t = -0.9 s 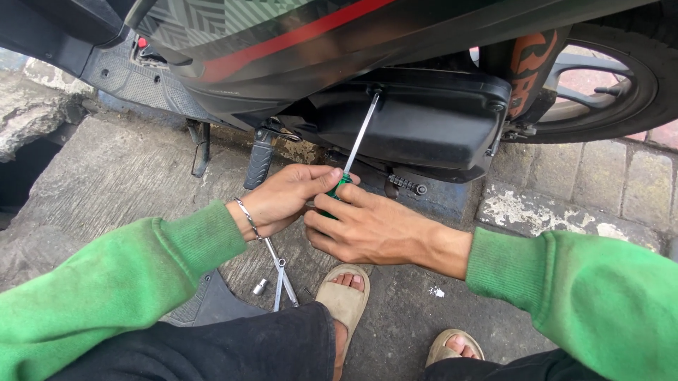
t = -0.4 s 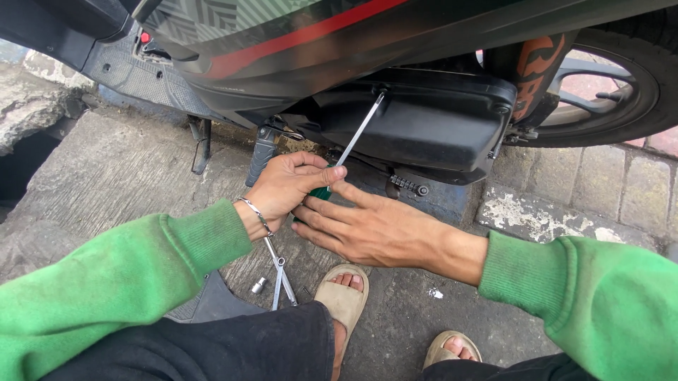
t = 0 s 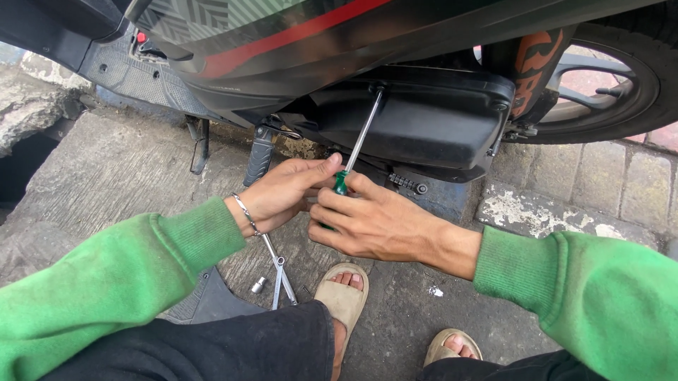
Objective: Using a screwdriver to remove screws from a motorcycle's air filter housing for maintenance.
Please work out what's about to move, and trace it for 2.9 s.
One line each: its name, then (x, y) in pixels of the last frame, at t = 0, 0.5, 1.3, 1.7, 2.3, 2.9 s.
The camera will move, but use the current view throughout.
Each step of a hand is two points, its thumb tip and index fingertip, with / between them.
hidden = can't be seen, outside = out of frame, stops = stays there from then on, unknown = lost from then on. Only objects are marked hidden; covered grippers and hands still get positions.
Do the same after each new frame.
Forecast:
left hand: (337, 167)/(349, 177) (346, 178)/(346, 172) (344, 171)/(342, 171) (356, 172)/(366, 181) (349, 178)/(341, 176) (320, 198)/(356, 219)
right hand: (325, 227)/(321, 219) (331, 238)/(313, 233) (326, 237)/(316, 231) (325, 223)/(324, 219) (337, 228)/(318, 223) (325, 227)/(332, 216)

